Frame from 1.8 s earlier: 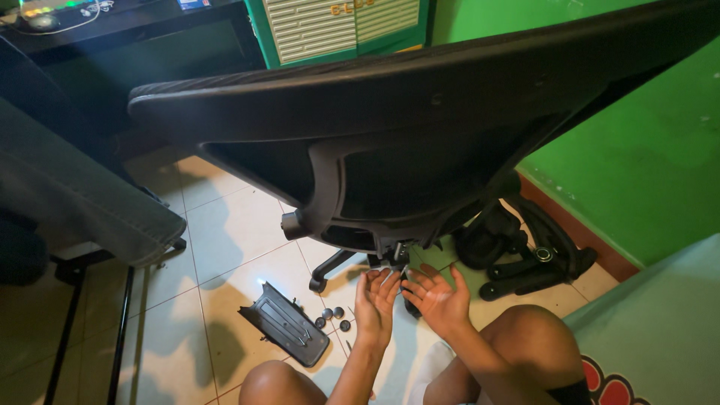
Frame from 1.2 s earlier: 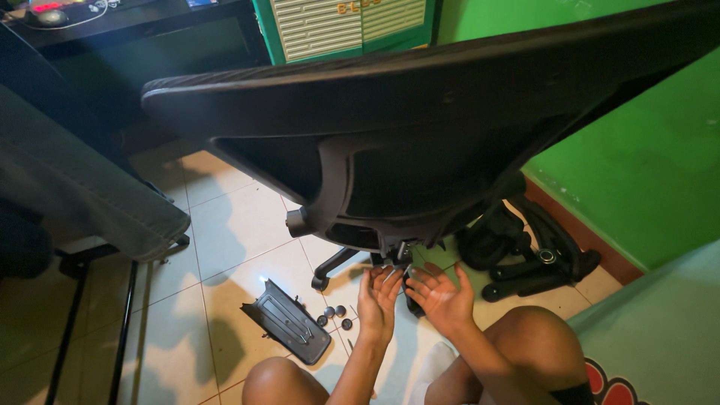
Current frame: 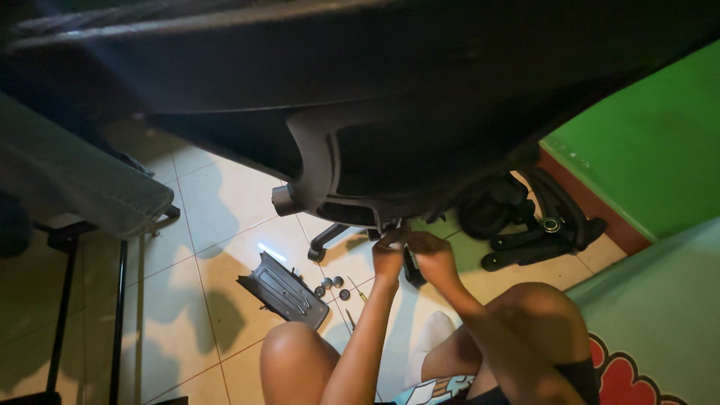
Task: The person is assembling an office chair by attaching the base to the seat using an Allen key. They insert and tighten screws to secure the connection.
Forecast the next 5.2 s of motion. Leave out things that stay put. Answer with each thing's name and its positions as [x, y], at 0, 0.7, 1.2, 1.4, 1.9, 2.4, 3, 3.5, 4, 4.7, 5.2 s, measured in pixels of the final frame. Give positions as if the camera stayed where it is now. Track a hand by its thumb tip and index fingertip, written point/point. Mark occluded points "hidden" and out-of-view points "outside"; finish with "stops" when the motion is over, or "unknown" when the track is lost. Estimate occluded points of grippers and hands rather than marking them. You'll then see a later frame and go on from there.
left hand: [402, 236]/[404, 229] [406, 231]/[406, 226] [406, 231]/[407, 227] [405, 230]/[406, 226] [406, 230]/[409, 229] [405, 232]/[408, 229] [419, 233]/[421, 229] [419, 236]/[420, 233] [422, 234]/[423, 230] [419, 231]/[422, 230] [421, 242]/[424, 238]
right hand: [413, 242]/[410, 238] [413, 243]/[408, 234] [420, 241]/[422, 237] [416, 241]/[421, 234] [419, 242]/[422, 234] [423, 241]/[424, 236] [439, 240]/[438, 233] [441, 239]/[437, 233] [444, 243]/[440, 234] [429, 243]/[429, 238] [448, 239]/[448, 230]

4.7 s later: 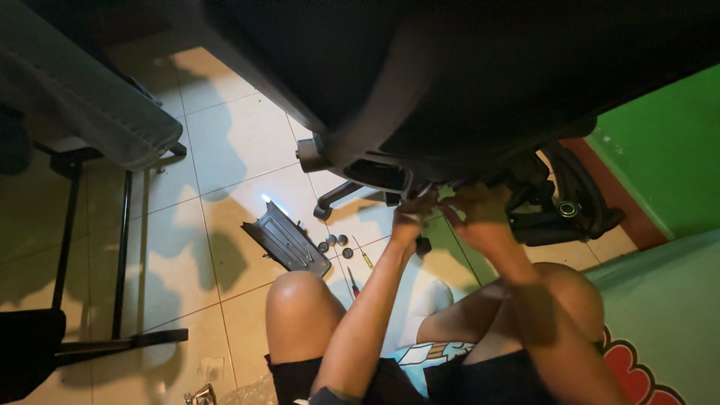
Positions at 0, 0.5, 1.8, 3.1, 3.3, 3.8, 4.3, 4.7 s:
metal Allen key: hidden [446, 209] [436, 255] [425, 242] [424, 247] [429, 248] stops
left hand: [431, 197]/[434, 197] [433, 208]/[436, 205] [408, 198]/[410, 202] [426, 251]/[434, 257] [423, 250]/[435, 259] [430, 259]/[441, 260] [434, 253]/[445, 251] [433, 254]/[434, 253]
right hand: [442, 208]/[444, 204] [461, 207]/[463, 198] [433, 227]/[428, 238] [424, 222]/[414, 213] [425, 218]/[417, 216] [427, 213]/[418, 212] [428, 210]/[415, 208] [427, 206]/[419, 209]

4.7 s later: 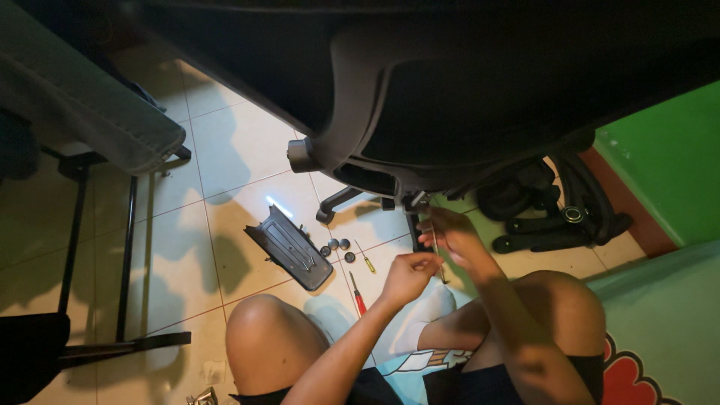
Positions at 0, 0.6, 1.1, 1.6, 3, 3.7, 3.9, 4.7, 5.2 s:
metal Allen key: [436, 253] [436, 251] [436, 250] [431, 247] [416, 234] [422, 238] stops
left hand: [438, 262]/[439, 260] [441, 258]/[451, 260] [440, 257]/[443, 259] [431, 260]/[439, 261] [415, 256]/[426, 259] [418, 263]/[429, 262] stops
right hand: [433, 213]/[425, 215] [436, 207]/[427, 204] [433, 202]/[426, 207] [435, 198]/[426, 202] [439, 201]/[428, 204] [438, 195]/[427, 198] [444, 196]/[436, 198] [442, 198]/[425, 202] [443, 196]/[427, 199]

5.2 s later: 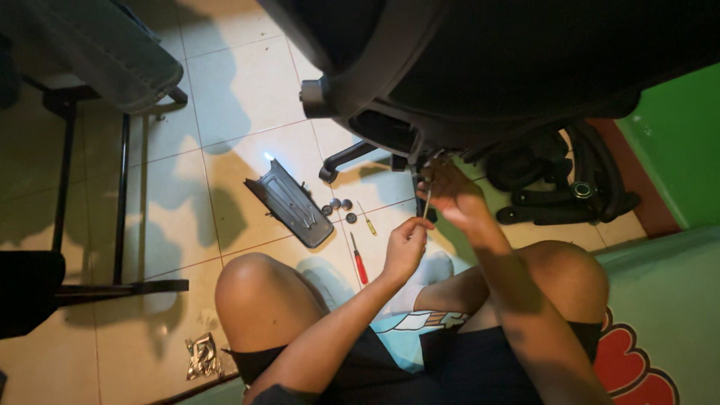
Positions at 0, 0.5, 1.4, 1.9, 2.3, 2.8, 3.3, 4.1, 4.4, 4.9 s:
metal Allen key: [428, 204] [435, 213] [430, 211] [432, 211] [431, 210] [430, 211] [433, 213] [297, 193] [253, 187] [297, 217]
left hand: [422, 228]/[433, 230] [430, 234]/[440, 235] [426, 232]/[436, 235] [427, 232]/[437, 235] [426, 232]/[436, 234] [427, 233]/[436, 236] [428, 236]/[437, 239] [369, 244]/[376, 255] [245, 214]/[255, 219] [294, 231]/[303, 235]
right hand: [452, 164]/[434, 166] [454, 163]/[446, 171] [450, 159]/[439, 164] [451, 164]/[440, 166] [449, 167]/[445, 170] [448, 169]/[439, 168] [450, 174]/[441, 172] [369, 216]/[366, 216] [353, 225]/[354, 225] [330, 218]/[334, 219]

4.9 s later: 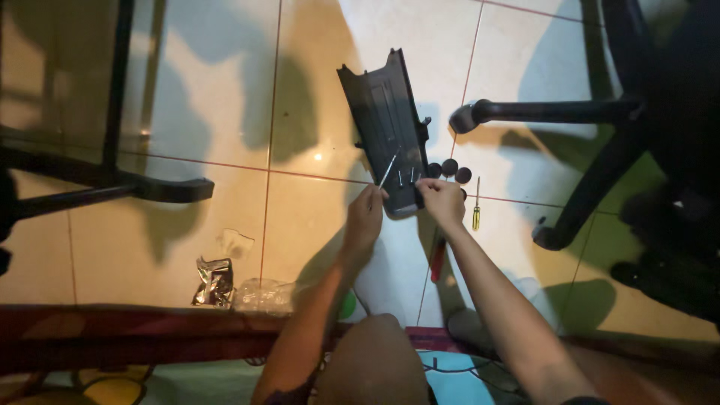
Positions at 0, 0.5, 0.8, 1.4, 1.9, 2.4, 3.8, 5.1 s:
metal Allen key: [387, 172] [385, 176] [387, 182] [392, 180] [393, 180] [407, 157] [642, 353] [656, 366]
silver screw: hidden [416, 176] [414, 178] [416, 171] [418, 171] hidden [499, 297] [499, 297]
left hand: [376, 192]/[383, 200] [375, 197]/[381, 202] [377, 202]/[384, 207] [380, 202]/[386, 209] [381, 204]/[389, 209] [383, 188]/[385, 198] [636, 402]/[627, 375] [631, 398]/[608, 389]
right hand: [420, 184]/[422, 184] [426, 190]/[429, 183] [416, 185]/[420, 181] [416, 180]/[421, 173] [421, 181]/[423, 175] [437, 176]/[436, 171] [689, 314]/[652, 298] outside/[702, 308]

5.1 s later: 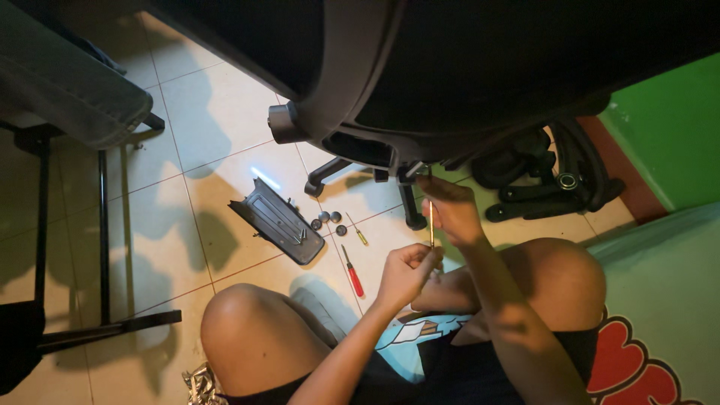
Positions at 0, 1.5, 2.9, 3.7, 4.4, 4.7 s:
metal Allen key: [432, 226] [430, 220] [429, 226] [422, 229] [427, 232] [420, 238]
left hand: [438, 251]/[442, 260] [438, 239]/[447, 237] [437, 236]/[432, 238] [429, 243]/[426, 263] [426, 239]/[447, 253] [417, 240]/[435, 259]

